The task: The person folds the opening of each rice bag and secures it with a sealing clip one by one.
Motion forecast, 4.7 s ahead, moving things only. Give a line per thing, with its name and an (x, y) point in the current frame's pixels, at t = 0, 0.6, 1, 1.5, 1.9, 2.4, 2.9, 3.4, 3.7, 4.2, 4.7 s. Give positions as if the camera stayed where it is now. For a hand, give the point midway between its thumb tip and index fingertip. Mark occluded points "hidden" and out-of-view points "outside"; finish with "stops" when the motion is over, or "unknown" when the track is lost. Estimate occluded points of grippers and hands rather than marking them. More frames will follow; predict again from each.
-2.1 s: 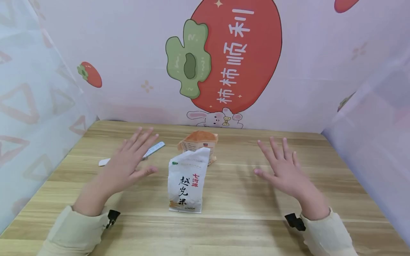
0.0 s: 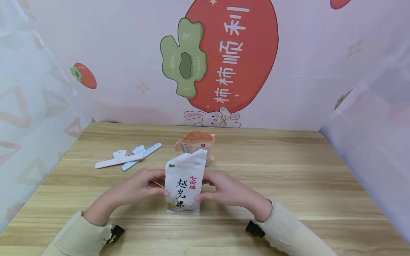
white rice bag: (184, 185) (193, 186) (202, 189) (210, 191) (216, 192) stops
left hand: (171, 189) (180, 192) (190, 194) (199, 197) (204, 200) (206, 200) (204, 181) (204, 175) (204, 175) (203, 176) (202, 178)
right hand: (191, 191) (200, 193) (209, 195) (218, 198) (223, 198) (225, 198) (228, 169) (221, 162) (217, 169) (213, 170) (213, 170)

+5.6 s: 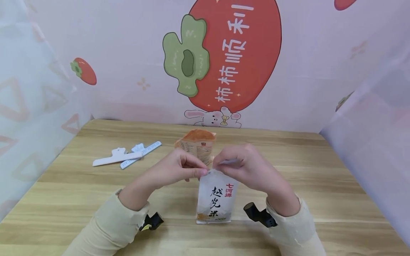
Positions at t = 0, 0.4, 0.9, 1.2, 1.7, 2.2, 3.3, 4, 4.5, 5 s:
left hand: (208, 174) (210, 177) (211, 178) (212, 178) (211, 178) (210, 178) (210, 186) (209, 186) (219, 182) (211, 185)
right hand: (216, 170) (215, 171) (217, 173) (215, 175) (217, 171) (220, 171) (224, 173) (221, 178) stops

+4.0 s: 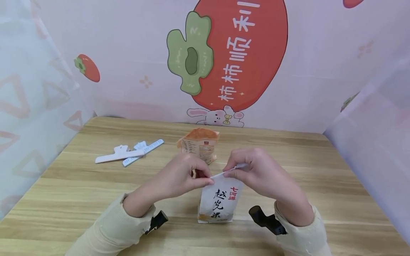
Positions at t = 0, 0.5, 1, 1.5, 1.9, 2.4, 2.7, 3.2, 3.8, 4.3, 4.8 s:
left hand: (212, 186) (223, 182) (214, 184) (214, 185) (206, 188) (168, 164) (152, 156) (134, 146) (126, 143) (126, 148) (117, 151)

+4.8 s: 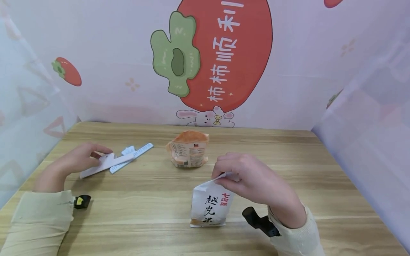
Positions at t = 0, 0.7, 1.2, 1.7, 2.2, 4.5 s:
white sealing clip: (108, 163) (107, 166) (107, 170) (115, 166) (131, 167) (172, 192)
left hand: (104, 158) (107, 160) (108, 164) (112, 165) (125, 167) (171, 194)

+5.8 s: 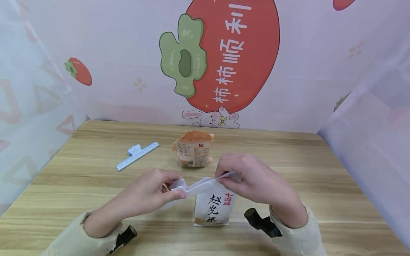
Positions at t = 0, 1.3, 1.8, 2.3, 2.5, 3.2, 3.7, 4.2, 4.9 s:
white sealing clip: (188, 190) (192, 187) (198, 185) (203, 183) (206, 182) (213, 179) (217, 178) (220, 177) (221, 177)
left hand: (185, 195) (190, 193) (195, 189) (201, 187) (204, 185) (211, 180) (216, 179) (217, 179) (213, 179)
right hand: (218, 184) (230, 179) (229, 181) (230, 182) (229, 181) (227, 180) (227, 182) stops

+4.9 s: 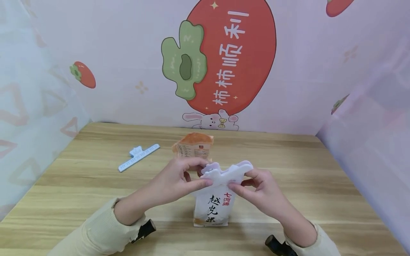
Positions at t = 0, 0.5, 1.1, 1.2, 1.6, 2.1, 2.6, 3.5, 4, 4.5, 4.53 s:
white rice bag: (213, 201) (217, 198) (217, 198) (217, 198) (216, 198) (220, 194) (226, 186) (235, 174) (240, 168) (244, 163) (243, 163)
white sealing clip: (221, 177) (222, 172) (222, 172) (222, 172) (222, 173) (226, 168) (232, 161) (243, 150) (248, 144) (252, 139) (252, 139)
left hand: (213, 178) (201, 183) (200, 203) (201, 204) (205, 206) (208, 204) (213, 195) (223, 182) (228, 175) (232, 170) (232, 169)
right hand: (228, 183) (229, 189) (228, 200) (227, 202) (224, 206) (228, 203) (233, 195) (244, 181) (248, 176) (251, 170) (251, 170)

